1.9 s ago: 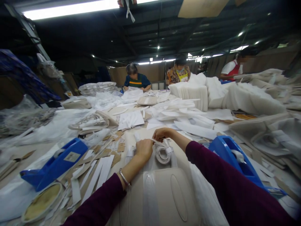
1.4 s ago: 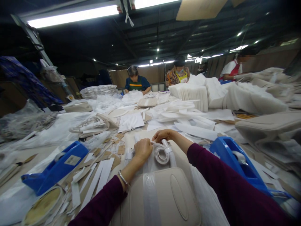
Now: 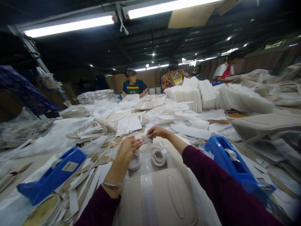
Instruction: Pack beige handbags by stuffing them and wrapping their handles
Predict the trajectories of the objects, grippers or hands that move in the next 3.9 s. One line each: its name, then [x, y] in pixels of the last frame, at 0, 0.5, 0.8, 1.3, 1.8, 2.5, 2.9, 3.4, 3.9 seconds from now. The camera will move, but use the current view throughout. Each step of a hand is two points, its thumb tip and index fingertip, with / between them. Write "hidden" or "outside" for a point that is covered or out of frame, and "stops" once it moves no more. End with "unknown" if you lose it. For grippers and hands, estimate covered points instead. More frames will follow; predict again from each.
beige handbag: [154, 191] [154, 191] [154, 191] [154, 191] [154, 191] [154, 191] [154, 191] [150, 189] [144, 183]
small brown hang tag: [147, 139] [146, 138] [147, 136] [146, 139] [151, 135] [155, 133] [154, 134] [156, 145] hidden
left hand: [136, 140]/[134, 136] [143, 140]/[143, 135] [145, 140]/[146, 135] [142, 137]/[144, 137] [148, 144]/[150, 143] [152, 144]/[154, 143] [152, 146]/[153, 147] [143, 147]/[146, 148] [141, 140]/[149, 135]
right hand: [149, 138]/[148, 138] [148, 139]/[147, 138] [148, 139]/[147, 138] [148, 141]/[149, 140] [153, 136]/[155, 136] [157, 132]/[160, 132] [156, 131]/[159, 131] [170, 163]/[174, 155] [168, 175]/[169, 162]

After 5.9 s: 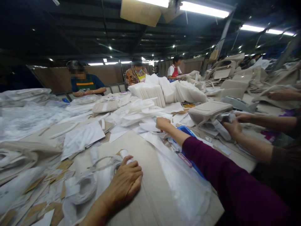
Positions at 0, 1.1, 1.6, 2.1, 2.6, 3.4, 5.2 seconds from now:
beige handbag: [115, 210] [127, 220] [126, 225] outside outside outside outside
white foam strip: hidden [169, 214] [163, 211] [167, 209] [147, 182] [132, 168] hidden
left hand: [142, 175]/[138, 184] [142, 173]/[142, 182] [143, 173]/[145, 176] [143, 178]/[145, 181] [143, 177]/[146, 177] [125, 162]/[131, 150] outside

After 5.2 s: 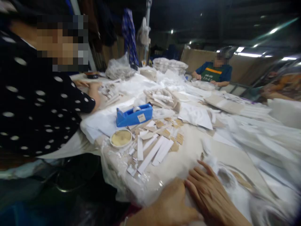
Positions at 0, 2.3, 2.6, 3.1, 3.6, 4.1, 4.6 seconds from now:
beige handbag: [207, 217] hidden outside outside outside outside outside
white foam strip: hidden outside [222, 138] [155, 194] [171, 200] [178, 212] [174, 203]
left hand: [207, 219]/[198, 196] [285, 157]/[297, 149] [219, 140]/[212, 135] [168, 184]/[175, 164] [179, 192]/[188, 169] [187, 201]/[197, 181] [162, 220]/outside

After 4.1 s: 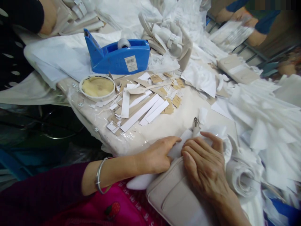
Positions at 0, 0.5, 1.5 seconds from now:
beige handbag: [190, 195] [188, 196] [200, 203]
white foam strip: [158, 166] [156, 162] [175, 150]
left hand: [169, 159]/[185, 143] [140, 175]/[156, 182] [172, 159]/[174, 141]
right hand: [187, 152]/[183, 160] [179, 150]/[176, 156] [186, 162]/[181, 163]

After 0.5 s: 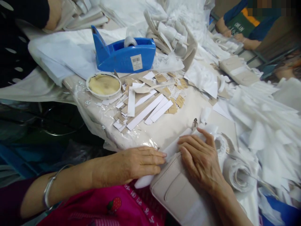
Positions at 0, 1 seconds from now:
beige handbag: [194, 191] [205, 197]
white foam strip: [162, 160] [180, 148]
left hand: [147, 172]/[163, 179] [178, 157]/[179, 140]
right hand: [185, 149]/[181, 154] [192, 160]/[186, 161]

